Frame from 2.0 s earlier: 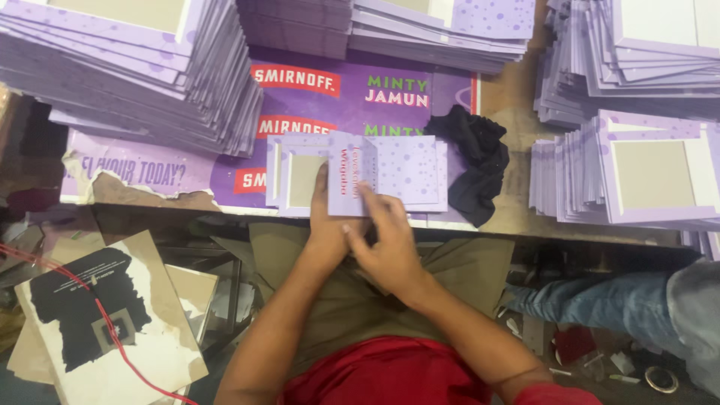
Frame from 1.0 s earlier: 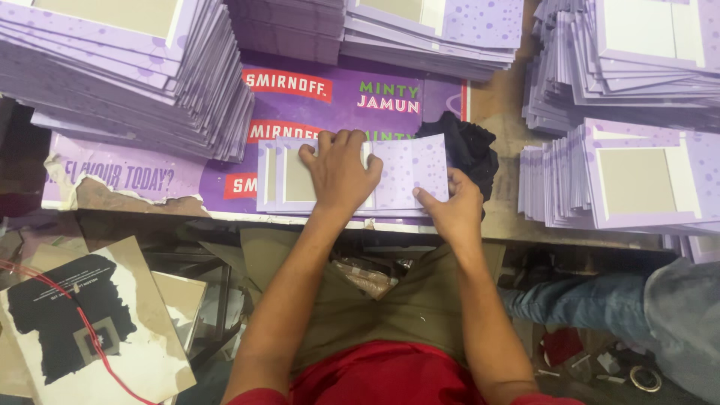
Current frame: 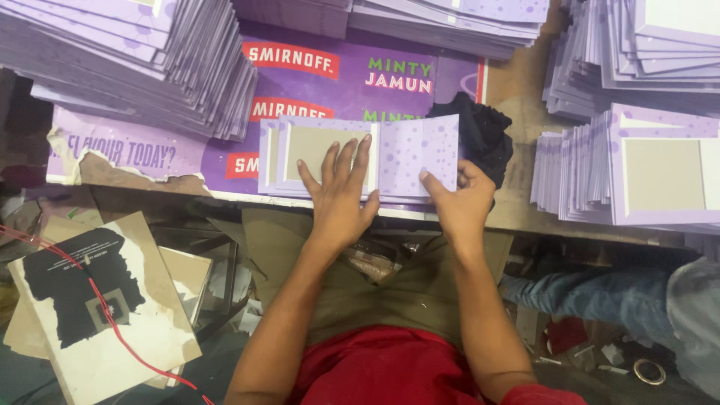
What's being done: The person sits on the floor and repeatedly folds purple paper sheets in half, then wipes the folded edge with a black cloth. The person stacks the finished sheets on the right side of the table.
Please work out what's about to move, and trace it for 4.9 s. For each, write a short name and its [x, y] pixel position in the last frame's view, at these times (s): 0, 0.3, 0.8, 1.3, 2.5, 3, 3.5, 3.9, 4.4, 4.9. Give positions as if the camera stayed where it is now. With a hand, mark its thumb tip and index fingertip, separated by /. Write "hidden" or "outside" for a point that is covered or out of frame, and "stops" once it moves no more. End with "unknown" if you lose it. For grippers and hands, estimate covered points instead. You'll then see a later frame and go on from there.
purple dotted sheet with brown panel: [371, 161] [348, 148] [381, 150] [354, 160] [409, 184] [456, 143] outside outside stops
left hand: [377, 194]/[366, 139] [369, 184]/[354, 131] [369, 176]/[342, 136] [348, 168]/[324, 135] [381, 167]/[394, 160] [340, 131]/[376, 127] [300, 130]/[349, 102] [307, 133]/[354, 107] [416, 209]/[434, 136] [420, 195]/[422, 113]
right hand: [425, 171]/[435, 162] [374, 187]/[388, 156] [446, 166]/[450, 155] [382, 197]/[391, 165] [445, 179]/[434, 169] [475, 163]/[468, 159] outside [420, 12]/[420, 31] [431, 170]/[454, 151] [414, 153]/[436, 137]

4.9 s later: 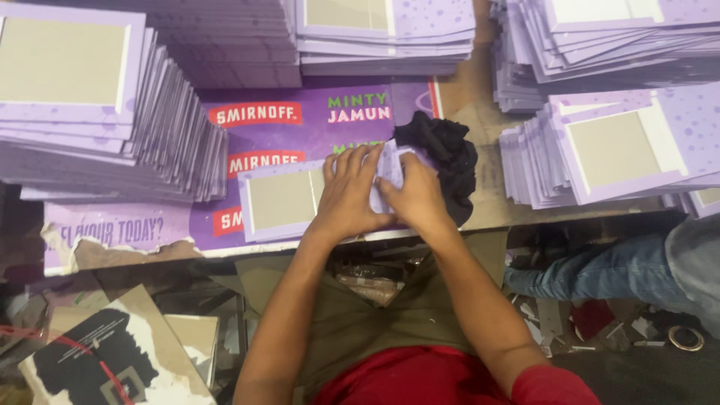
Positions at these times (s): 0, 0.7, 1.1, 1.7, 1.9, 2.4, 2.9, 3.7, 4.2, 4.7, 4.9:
purple dotted sheet with brown panel: [325, 195] [324, 195] [327, 198] [332, 196] [332, 197] [327, 194] [324, 196] [341, 193] [391, 183] [358, 198] [355, 198]
left hand: [395, 217]/[379, 144] [338, 170]/[336, 153] [335, 181]/[328, 161] [349, 218]/[339, 160] [351, 230]/[340, 160] [334, 159]/[331, 151] [338, 214]/[337, 190] [359, 218]/[348, 190] [304, 202]/[260, 154] [284, 222]/[286, 217] [270, 235]/[280, 212]
right hand: [381, 180]/[399, 162] [380, 207]/[393, 196] [371, 204]/[376, 196] [365, 207]/[363, 202] [367, 206]/[365, 199] [364, 205]/[363, 197] [350, 203]/[350, 184] [400, 184]/[394, 165] [467, 182]/[437, 155] [431, 182]/[421, 161] [433, 175]/[427, 161]

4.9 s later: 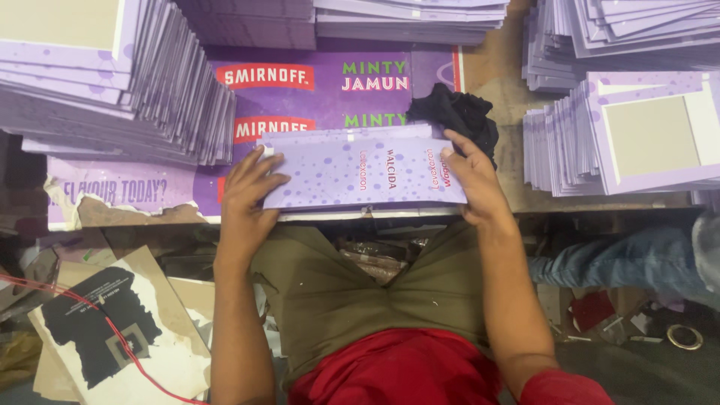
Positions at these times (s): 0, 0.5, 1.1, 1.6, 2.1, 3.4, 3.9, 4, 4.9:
purple dotted sheet with brown panel: [364, 173] [341, 178] [324, 180] [378, 157] outside outside stops
purple dotted sheet with white and brown panel: hidden hidden hidden hidden [347, 170] [348, 173] [349, 170] [346, 171] [334, 162]
left hand: [274, 206]/[285, 182] [277, 165]/[270, 161] [284, 166]/[282, 161] [250, 153]/[265, 153] [287, 147]/[275, 156] [307, 160]/[290, 139] [348, 162]/[333, 134] [375, 182]/[365, 142] [358, 170]/[348, 150]
right hand: [449, 154]/[444, 138] [404, 181]/[416, 147] [344, 217]/[332, 186] [457, 148]/[445, 133] outside [408, 163]/[432, 142] [409, 158]/[429, 148] [406, 158]/[427, 144] [318, 224]/[329, 155]

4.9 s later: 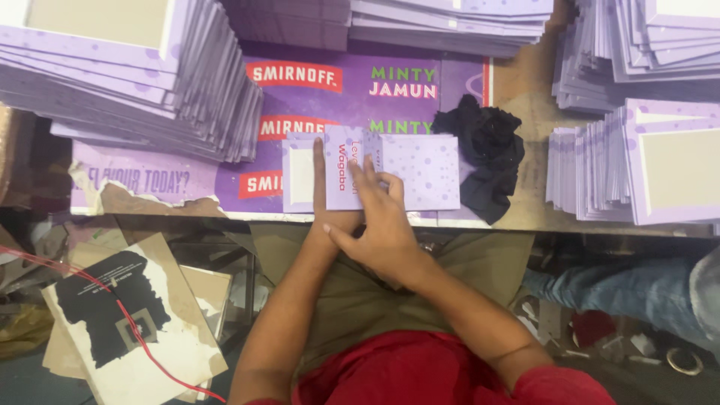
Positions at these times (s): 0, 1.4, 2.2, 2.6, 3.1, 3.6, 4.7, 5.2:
purple dotted sheet with white and brown panel: [360, 171] [364, 173] [376, 180] [382, 192] [367, 189] [366, 183] [426, 175] outside
black cloth: [488, 153] [488, 153] [488, 153] [488, 153] [487, 162] [349, 171] hidden [517, 199]
left hand: [381, 181]/[374, 160] [441, 174]/[428, 137] [323, 157]/[293, 124] [288, 199]/[280, 167] [297, 213]/[298, 203] [284, 212]/[283, 216] [330, 139]/[312, 102] [365, 147]/[348, 110]
right hand: [337, 231]/[358, 164] [447, 185]/[439, 186] [462, 160]/[456, 163] [460, 218]/[472, 216] [492, 175]/[505, 164] [266, 177]/[276, 159] [516, 201]/[510, 169] [602, 54]/[641, 19]

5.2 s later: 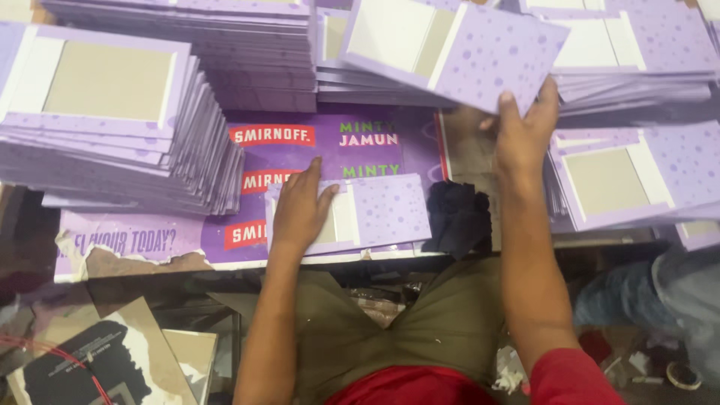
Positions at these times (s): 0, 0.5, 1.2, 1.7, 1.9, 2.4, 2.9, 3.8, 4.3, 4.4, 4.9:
purple dotted sheet with white and brown panel: [453, 47] [403, 49] [399, 63] stops
left hand: [335, 191]/[316, 163] [342, 191]/[321, 165] [363, 233]/[344, 183] [375, 254]/[351, 184] [381, 257]/[363, 186] [388, 253]/[368, 182] [384, 251]/[369, 187] [349, 202]/[343, 179] [358, 220]/[332, 168] [359, 244]/[330, 190] [355, 245]/[344, 208]
right hand: [506, 94]/[527, 67] [461, 47]/[473, 33] [396, 198]/[414, 194] [389, 198]/[411, 180] [388, 201]/[410, 185] [403, 186]/[431, 151] [389, 184]/[408, 160] [368, 228]/[374, 209] [382, 225]/[388, 202] [385, 223]/[389, 201] [433, 224]/[458, 197]

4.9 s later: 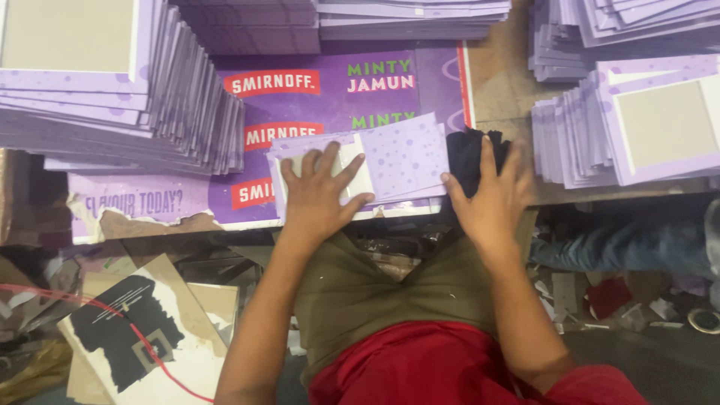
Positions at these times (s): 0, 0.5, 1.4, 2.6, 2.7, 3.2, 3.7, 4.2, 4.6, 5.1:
purple dotted sheet with brown panel: [362, 166] [363, 169] [374, 165] [368, 164] [367, 169] [374, 168] [391, 178] [380, 153] [374, 162] [408, 125]
black cloth: [477, 169] [366, 176] [494, 142] [387, 148] [393, 147] [500, 136] [517, 139] stops
left hand: [372, 200]/[359, 160] [355, 208]/[339, 143] [379, 205]/[364, 119] [367, 203]/[341, 134] [371, 205]/[342, 135] [373, 221]/[363, 136] [369, 207]/[381, 159] [375, 128]/[352, 113] [378, 144]/[355, 130] [371, 156]/[348, 108]
right hand: [459, 175]/[491, 142] [362, 178]/[376, 156] [422, 201]/[449, 163] [358, 180]/[369, 155] [368, 169]/[380, 148] [474, 154]/[521, 120] [483, 221]/[462, 143] [435, 152]/[444, 138] [429, 143]/[435, 118] [478, 144]/[482, 110]

